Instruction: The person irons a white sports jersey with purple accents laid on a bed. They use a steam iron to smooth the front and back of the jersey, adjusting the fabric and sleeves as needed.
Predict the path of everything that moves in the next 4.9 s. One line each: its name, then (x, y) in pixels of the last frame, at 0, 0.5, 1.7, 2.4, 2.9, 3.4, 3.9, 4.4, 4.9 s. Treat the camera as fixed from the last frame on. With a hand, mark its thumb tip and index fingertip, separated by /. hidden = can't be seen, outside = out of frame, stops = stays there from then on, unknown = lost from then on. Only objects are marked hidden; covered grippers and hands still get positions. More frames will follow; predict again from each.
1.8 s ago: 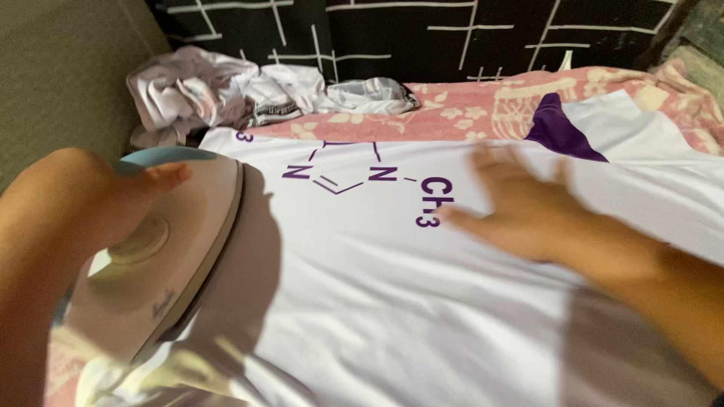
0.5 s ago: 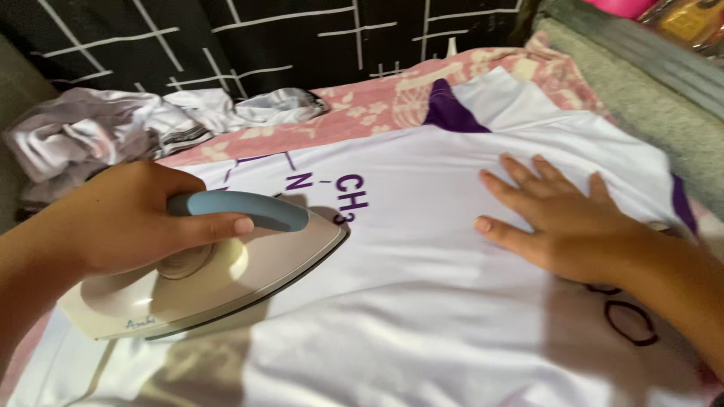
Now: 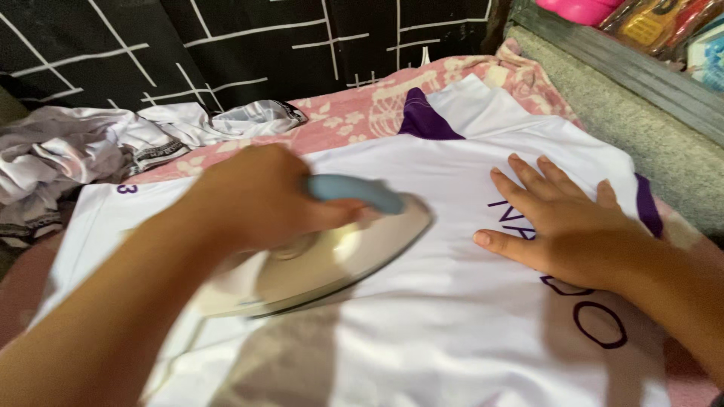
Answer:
white and blue iron: (311, 251) (81, 137) (173, 224) stops
white jersey with purple accents: (407, 271) (407, 271) (407, 271) (373, 255) (386, 245) (399, 249) (375, 249) (360, 244) (360, 252)
left hand: (356, 223)/(291, 227) (1, 78)/(31, 131) (65, 229)/outside (523, 228)/(528, 218) (534, 246)/(525, 238) (428, 173)/(401, 146) (339, 147)/(344, 121) (306, 152)/(317, 148) (380, 174)/(347, 137)
right hand: (484, 245)/(498, 176) (354, 270)/(353, 200) (332, 265)/(339, 192) (577, 191)/(576, 156) (614, 169)/(576, 159) (514, 202)/(515, 149) (481, 143)/(488, 116) (447, 133)/(454, 77) (449, 168)/(462, 122)

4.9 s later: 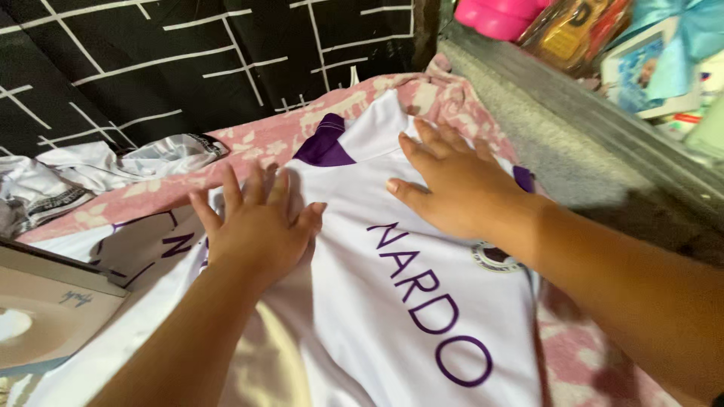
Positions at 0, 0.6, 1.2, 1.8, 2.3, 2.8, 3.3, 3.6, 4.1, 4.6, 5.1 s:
white and blue iron: (40, 303) (40, 303) (40, 303) (40, 303) (40, 303) (40, 303) (40, 303) (40, 303) (40, 303) (40, 303) outside
white jersey with purple accents: (300, 294) (266, 284) (282, 291) (296, 298) (298, 323) (276, 323) (271, 321) (269, 310) (263, 325) (254, 339) (254, 339)
left hand: (317, 203)/(280, 162) (385, 249)/(363, 195) (486, 296)/(476, 276) (514, 284)/(485, 256) (528, 363)/(496, 341) (356, 299)/(306, 267) (200, 309)/(157, 278) (213, 342)/(151, 294) (150, 359)/(131, 335) outside outside
right hand: (391, 191)/(404, 138) (448, 214)/(447, 163) (532, 225)/(550, 204) (551, 208)/(563, 201) (556, 318)/(537, 258) (510, 283)/(497, 241) (410, 278)/(414, 202) (416, 310)/(410, 225) (354, 282)/(356, 214) (186, 370)/(180, 286) (111, 398)/(110, 313)

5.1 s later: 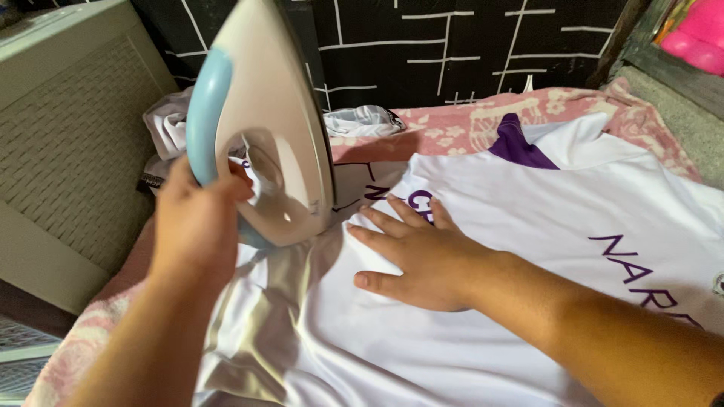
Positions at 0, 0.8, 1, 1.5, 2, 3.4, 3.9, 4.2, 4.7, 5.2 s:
white and blue iron: (266, 141) (176, 137) (193, 138) (275, 184) (224, 218) (120, 233) (133, 293) (142, 284) (137, 283) (190, 244)
white jersey with purple accents: (436, 283) (415, 264) (426, 266) (431, 282) stops
left hand: (249, 186)/(238, 157) (153, 160)/(154, 134) (166, 150)/(168, 130) (304, 140)/(248, 141) (261, 173)/(203, 176) (141, 151)/(94, 202) (177, 215)/(118, 260) (179, 208)/(125, 250) (161, 215)/(111, 254) (239, 185)/(184, 205)
right hand: (360, 284)/(350, 227) (241, 313)/(256, 250) (276, 283)/(292, 229) (426, 220)/(436, 167) (464, 216)/(473, 172) (241, 358)/(255, 293) (340, 289)/(340, 229) (340, 293)/(339, 229) (332, 299)/(336, 233) (405, 241)/(407, 194)

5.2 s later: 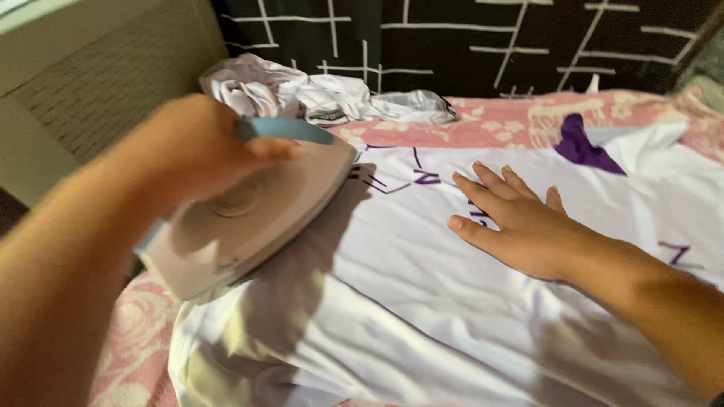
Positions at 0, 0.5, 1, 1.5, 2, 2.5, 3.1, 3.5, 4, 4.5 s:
white and blue iron: (249, 209) (265, 242) (242, 226) (218, 230) (240, 254) (283, 237) (312, 211) (321, 215) (330, 219) (187, 206)
left hand: (292, 155)/(235, 172) (305, 182)/(243, 198) (277, 165)/(210, 180) (250, 163)/(190, 182) (278, 207)/(234, 206) (328, 196)/(282, 185) (357, 169)/(299, 164) (366, 177)/(315, 177) (362, 188)/(329, 184) (212, 143)/(154, 167)
right hand: (453, 226)/(455, 179) (518, 219)/(522, 177) (515, 221)/(521, 178) (515, 217)/(528, 175) (448, 244)/(453, 189) (511, 244)/(513, 190) (503, 248)/(510, 191) (551, 224)/(551, 188) (556, 237)/(560, 190) (394, 261)/(378, 211)

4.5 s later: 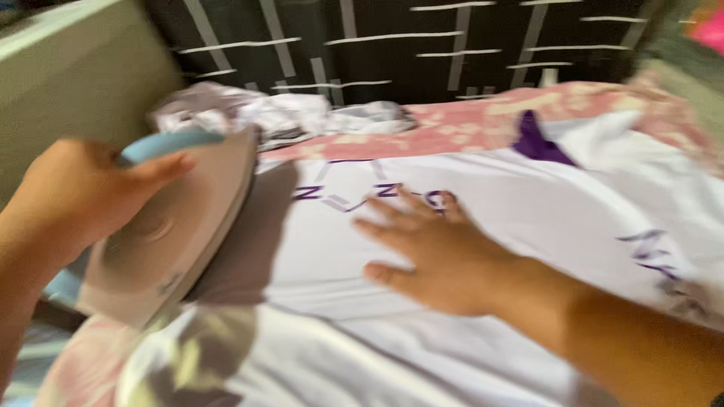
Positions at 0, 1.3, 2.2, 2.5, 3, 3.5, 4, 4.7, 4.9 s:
white and blue iron: (164, 232) (225, 299) (257, 290) (277, 296) (339, 282) (337, 271) (416, 275) (419, 268) (427, 267)
left hand: (185, 167)/(128, 195) (263, 233)/(237, 245) (291, 224)/(251, 245) (312, 234)/(265, 265) (388, 218)/(329, 241) (386, 215)/(326, 240) (472, 237)/(396, 245) (488, 241)/(403, 242) (503, 240)/(408, 241)
right hand: (374, 273)/(357, 222) (428, 316)/(427, 228) (460, 316)/(453, 229) (512, 331)/(485, 232) (556, 346)/(533, 237) (553, 345)/(532, 231) (546, 348)/(539, 229) (568, 303)/(571, 220) (573, 317)/(583, 227)

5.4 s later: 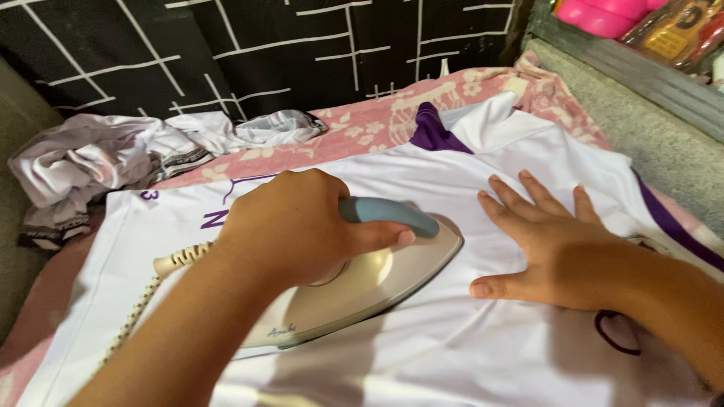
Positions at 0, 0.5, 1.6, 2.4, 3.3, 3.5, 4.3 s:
white and blue iron: (345, 274) (377, 261) (379, 220) (353, 206) (371, 201) (375, 219) (384, 201)
left hand: (410, 242)/(332, 242) (440, 229)/(360, 234) (434, 171)/(363, 189) (399, 142)/(340, 174) (416, 141)/(360, 161) (426, 168)/(364, 177) (421, 127)/(376, 143)
right hand: (478, 293)/(485, 196) (495, 269)/(502, 189) (491, 286)/(505, 189) (487, 184)/(494, 143) (467, 192)/(476, 139) (472, 197)/(480, 136) (475, 202)/(487, 140)

